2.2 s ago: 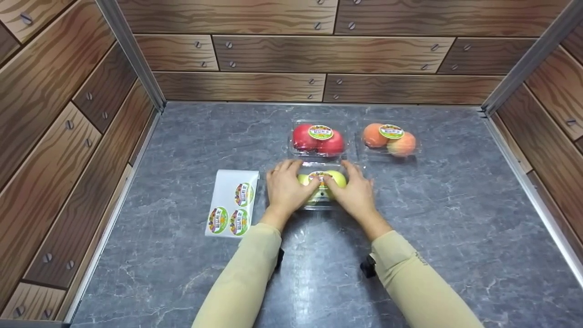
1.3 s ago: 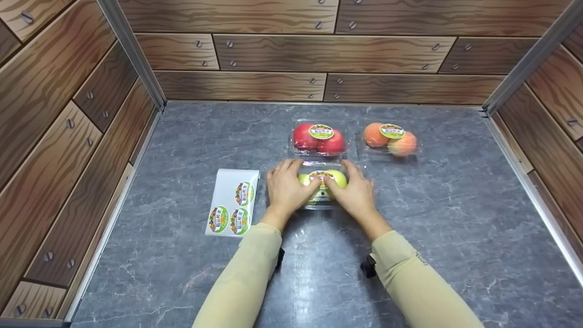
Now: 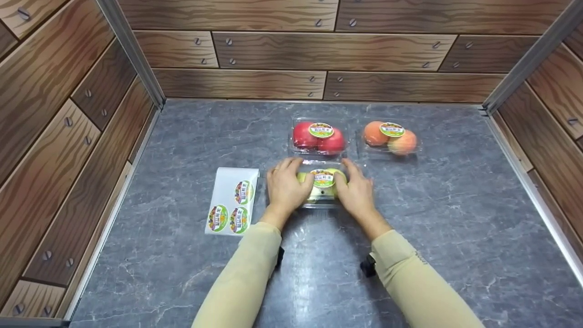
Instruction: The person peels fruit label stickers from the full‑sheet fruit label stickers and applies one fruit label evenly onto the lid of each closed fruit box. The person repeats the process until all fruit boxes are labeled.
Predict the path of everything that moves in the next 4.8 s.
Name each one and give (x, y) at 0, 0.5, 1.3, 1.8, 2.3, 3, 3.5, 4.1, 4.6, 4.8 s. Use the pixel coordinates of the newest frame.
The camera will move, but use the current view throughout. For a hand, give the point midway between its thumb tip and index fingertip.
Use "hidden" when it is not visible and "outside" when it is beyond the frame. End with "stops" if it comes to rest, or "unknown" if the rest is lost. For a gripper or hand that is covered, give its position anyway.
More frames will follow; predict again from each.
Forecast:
left hand: (315, 171) (317, 173) (318, 174) (317, 174) (315, 174) (318, 174) (318, 187) (316, 190) (312, 192) (309, 192)
right hand: (347, 170) (343, 173) (343, 174) (343, 174) (347, 173) (346, 172) (347, 186) (347, 190) (344, 193) (342, 194)

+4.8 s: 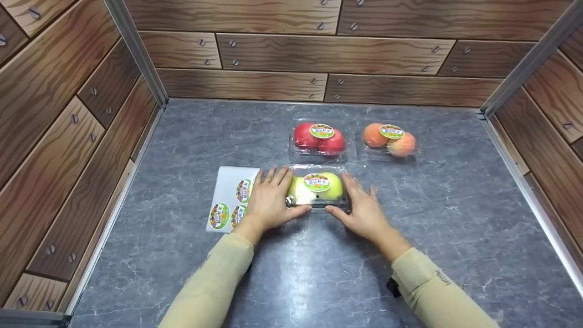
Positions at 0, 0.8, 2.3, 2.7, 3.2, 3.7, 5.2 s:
oval fruit label sticker: (316, 182) (302, 179) (262, 174) (256, 169) (252, 158) (252, 150) (253, 136)
clear box of green fruit: (317, 188) (302, 186) (261, 179) (255, 175) (253, 165) (252, 155) (254, 142)
left hand: (310, 192) (294, 187) (257, 181) (250, 176) (249, 167) (248, 158) (250, 144)
right hand: (342, 194) (327, 191) (289, 183) (281, 178) (278, 169) (277, 160) (277, 146)

